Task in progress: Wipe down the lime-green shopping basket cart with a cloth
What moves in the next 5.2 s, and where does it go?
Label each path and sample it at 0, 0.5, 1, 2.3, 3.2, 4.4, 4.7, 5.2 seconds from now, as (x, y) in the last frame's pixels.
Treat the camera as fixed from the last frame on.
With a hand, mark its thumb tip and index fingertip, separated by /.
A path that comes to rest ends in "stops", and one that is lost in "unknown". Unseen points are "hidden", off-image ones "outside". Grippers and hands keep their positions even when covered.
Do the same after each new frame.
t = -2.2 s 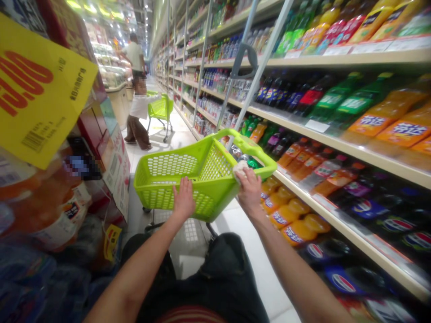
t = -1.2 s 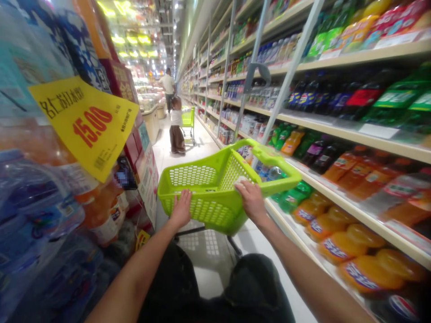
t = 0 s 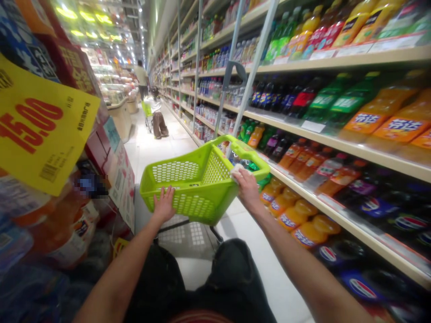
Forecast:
small white cloth: (236, 170) (234, 170) (229, 171) (200, 175) (195, 177) (184, 182) (183, 182) (177, 186)
left hand: (173, 208)/(174, 189) (174, 207)/(174, 188) (173, 204)/(174, 186) (170, 205)/(171, 186) (163, 207)/(162, 188) (181, 192)/(184, 180) (184, 198)/(184, 182) (170, 192)/(175, 184)
right hand: (238, 183)/(230, 175) (236, 183)/(228, 176) (229, 184)/(221, 178) (203, 185)/(195, 182) (195, 188)/(186, 184) (184, 191)/(186, 175) (186, 186)/(187, 179) (189, 187)/(188, 178)

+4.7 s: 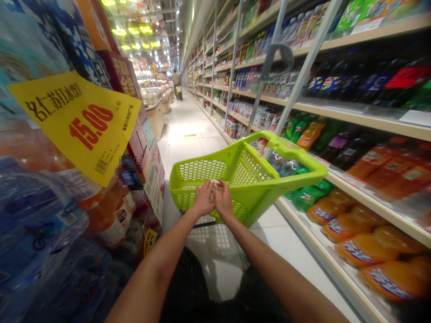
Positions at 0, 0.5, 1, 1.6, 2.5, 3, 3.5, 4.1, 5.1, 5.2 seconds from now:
small white cloth: (213, 183) (206, 186) (188, 185) (198, 187) (208, 185) (225, 185) (226, 183) (220, 184) (264, 177) (264, 177)
left hand: (214, 200)/(214, 183) (199, 192)/(204, 184) (184, 195)/(189, 186) (190, 197)/(196, 186) (202, 195)/(209, 186) (216, 195)/(224, 186) (220, 195)/(224, 181) (210, 207)/(209, 188) (228, 205)/(227, 185) (234, 207)/(234, 186)
right hand: (216, 188)/(218, 180) (220, 190)/(220, 179) (217, 198)/(214, 185) (228, 194)/(225, 185) (224, 197)/(221, 184) (236, 194)/(233, 180) (230, 195)/(226, 182) (217, 195)/(212, 189) (269, 191)/(257, 182) (268, 192)/(256, 183)

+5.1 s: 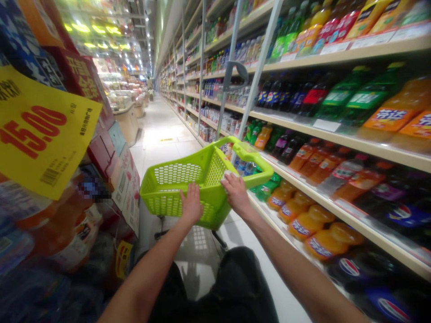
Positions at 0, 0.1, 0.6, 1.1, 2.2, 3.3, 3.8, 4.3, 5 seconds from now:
small white cloth: (227, 176) (227, 176) (247, 171) (266, 169) (241, 190) (226, 186) (207, 200) (195, 203) (176, 204)
left hand: (199, 205)/(197, 186) (204, 206)/(203, 187) (207, 208)/(206, 189) (199, 211)/(198, 191) (210, 221)/(213, 202) (203, 217)/(205, 198) (193, 222)/(194, 204) (183, 223)/(184, 203) (167, 225)/(167, 204)
right hand: (231, 188)/(222, 181) (231, 188)/(221, 181) (249, 184)/(241, 176) (264, 181)/(257, 171) (241, 204)/(234, 194) (228, 202)/(219, 192) (211, 212)/(201, 205) (199, 214)/(191, 209) (178, 214)/(171, 211)

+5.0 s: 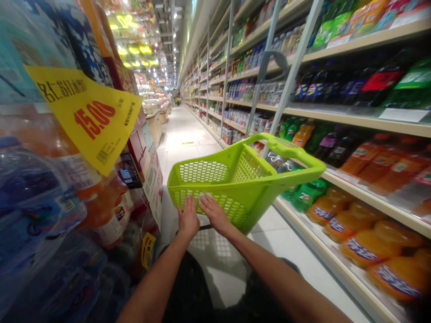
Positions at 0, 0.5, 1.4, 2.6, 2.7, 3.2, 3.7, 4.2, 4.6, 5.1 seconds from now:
small white cloth: (203, 197) (198, 197) (173, 189) (193, 191) (199, 185) (209, 190) (219, 199) (237, 198) (252, 186) (283, 174)
left hand: (193, 218)/(194, 198) (188, 217)/(189, 198) (171, 218)/(170, 201) (186, 216)/(187, 198) (187, 215)/(188, 196) (198, 215)/(198, 196) (209, 216)/(211, 197) (223, 213)/(225, 194) unknown
right hand: (205, 208)/(197, 204) (200, 209)/(194, 207) (174, 202)/(169, 199) (199, 204)/(190, 199) (202, 200)/(193, 195) (213, 204)/(203, 199) (223, 211)/(214, 206) (242, 210)/(232, 205) (254, 200)/(243, 192) (280, 193)/(270, 181)

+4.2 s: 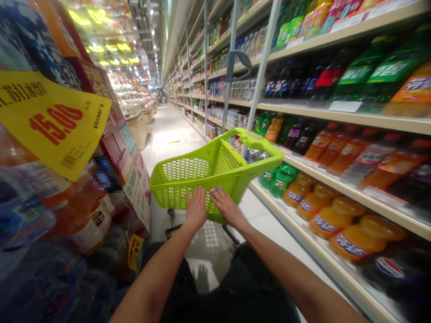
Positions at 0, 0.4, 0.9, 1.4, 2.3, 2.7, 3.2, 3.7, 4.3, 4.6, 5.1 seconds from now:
lime-green shopping basket cart: (211, 176) (211, 176) (210, 175) (210, 176) (210, 176) (209, 177) (214, 173) (214, 170) (215, 167) stops
small white cloth: (215, 192) (226, 179) (249, 166) (263, 163) (260, 157) (253, 156) (245, 159) (224, 166) (212, 171) (215, 169) (207, 171)
right hand: (219, 202)/(210, 198) (228, 192)/(218, 186) (248, 184)/(239, 173) (264, 181)/(255, 168) (260, 173)/(249, 162) (252, 173)/(242, 162) (249, 170)/(239, 163) (231, 175)/(221, 171) (216, 176)/(207, 173) (218, 176)/(210, 171) (207, 181)/(200, 176)

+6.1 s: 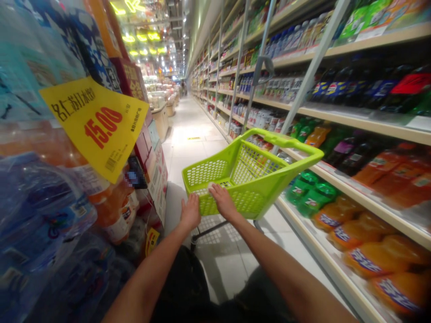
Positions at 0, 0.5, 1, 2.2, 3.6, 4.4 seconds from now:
lime-green shopping basket cart: (241, 177) (242, 178) (243, 179) (237, 178) (230, 179) (227, 179)
small white cloth: (211, 187) (202, 192) (209, 194) (233, 188) (230, 210) (218, 213)
left hand: (196, 213)/(197, 195) (195, 217)/(197, 198) (199, 216)/(200, 198) (208, 219)/(210, 201) (201, 216)/(212, 199) (200, 218)/(208, 200)
right hand: (217, 197)/(208, 190) (205, 203)/(197, 197) (213, 205)/(205, 197) (236, 199)/(228, 187) (233, 227)/(225, 216) (221, 225)/(212, 218)

